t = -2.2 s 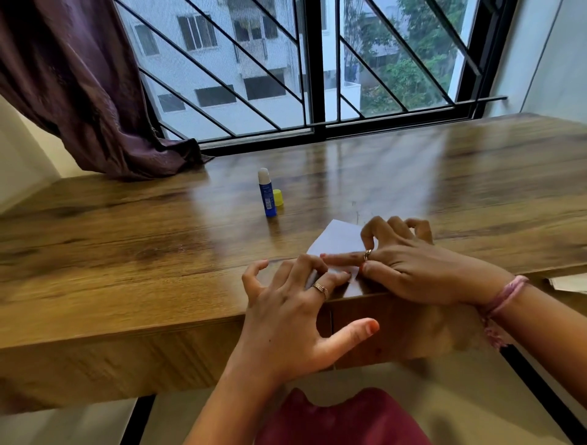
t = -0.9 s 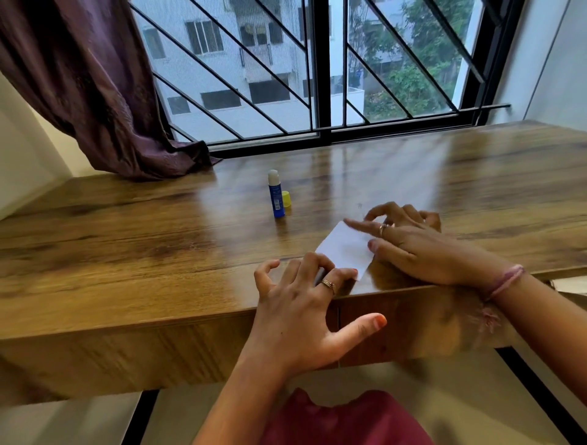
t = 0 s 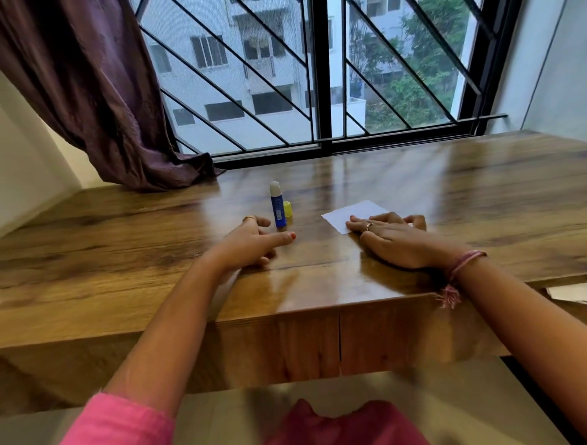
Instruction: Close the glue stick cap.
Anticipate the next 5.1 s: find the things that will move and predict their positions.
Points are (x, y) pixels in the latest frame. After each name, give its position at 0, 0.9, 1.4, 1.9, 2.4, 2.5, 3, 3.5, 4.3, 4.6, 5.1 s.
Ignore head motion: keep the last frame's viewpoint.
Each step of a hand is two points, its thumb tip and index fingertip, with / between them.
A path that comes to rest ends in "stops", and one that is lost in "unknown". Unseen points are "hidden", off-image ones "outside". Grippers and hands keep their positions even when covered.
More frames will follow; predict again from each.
blue glue stick: (278, 206) (293, 205) (310, 211) (313, 216) (311, 216) (311, 217) (313, 220) stops
left hand: (295, 235)/(273, 225) (304, 207)/(298, 202) (314, 218)/(322, 208) (313, 217)/(322, 207) (312, 216)/(321, 205) (312, 218)/(320, 206) (314, 220)/(323, 209) (314, 219)/(323, 207) (316, 219)/(325, 206) (315, 221)/(324, 208) (318, 223)/(328, 211)
right hand: (361, 230)/(343, 219) (331, 254)/(319, 223) (312, 238)/(307, 242) (306, 246)/(322, 244) (304, 247)/(312, 242) (303, 250)/(318, 244) (306, 248)/(316, 240) (305, 248)/(314, 240) (302, 251)/(324, 240) (310, 251)/(319, 243) (308, 255)/(318, 243)

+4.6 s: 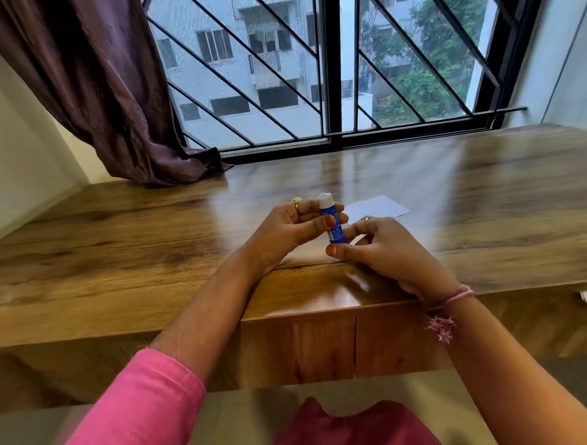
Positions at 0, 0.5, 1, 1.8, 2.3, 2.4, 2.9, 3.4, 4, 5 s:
blue glue stick: (331, 219) (332, 221) (332, 223) (329, 221) (328, 220) (328, 221) (333, 226) (336, 225) (296, 196) (291, 200)
yellow glue stick cap: (297, 200) (297, 200) (297, 200) (297, 200) (297, 200) (297, 200) (297, 200) (297, 200) hidden (310, 209)
left hand: (331, 218)/(341, 205) (334, 220)/(344, 207) (333, 221)/(342, 209) (330, 219)/(338, 207) (327, 220)/(336, 209) (329, 221)/(338, 210) (334, 226)/(342, 215) (338, 229)/(341, 216) (300, 197)/(299, 191) (286, 198)/(294, 190)
right hand: (326, 250)/(334, 241) (323, 254)/(333, 241) (321, 254)/(332, 242) (318, 253)/(334, 240) (316, 251)/(331, 242) (319, 249)/(325, 241) (319, 255)/(338, 254) (319, 252)/(344, 256) (325, 242)/(333, 235) (309, 211)/(296, 205)

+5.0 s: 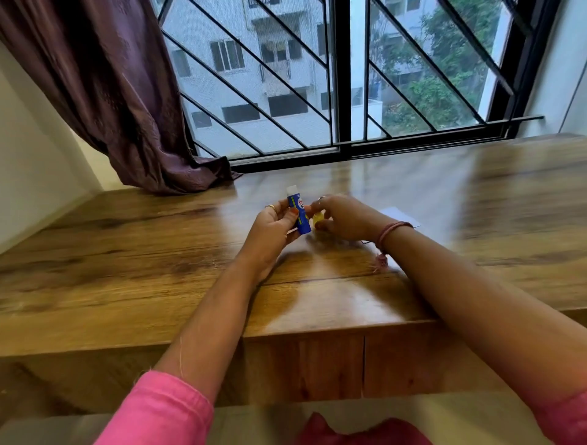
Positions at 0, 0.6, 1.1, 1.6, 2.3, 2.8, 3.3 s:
blue glue stick: (299, 211) (321, 216) (322, 217) (326, 220) (314, 218) (314, 213) (317, 206)
yellow glue stick cap: (318, 220) (330, 176) (324, 187) (327, 190) (307, 195) (312, 193) (315, 185)
bonded white paper sheets: (393, 219) (393, 219) (393, 219) (393, 219) (393, 219) (378, 225) (364, 228)
left hand: (294, 210)/(302, 201) (312, 216)/(327, 201) (312, 214)/(328, 205) (317, 218)/(336, 208) (320, 223)/(316, 214) (319, 218)/(313, 205) (317, 215)/(313, 199)
right hand: (317, 222)/(304, 215) (334, 181)/(330, 165) (321, 252)/(320, 173) (319, 250)/(321, 180) (328, 242)/(333, 171) (383, 227)/(369, 224) (365, 234)/(350, 227)

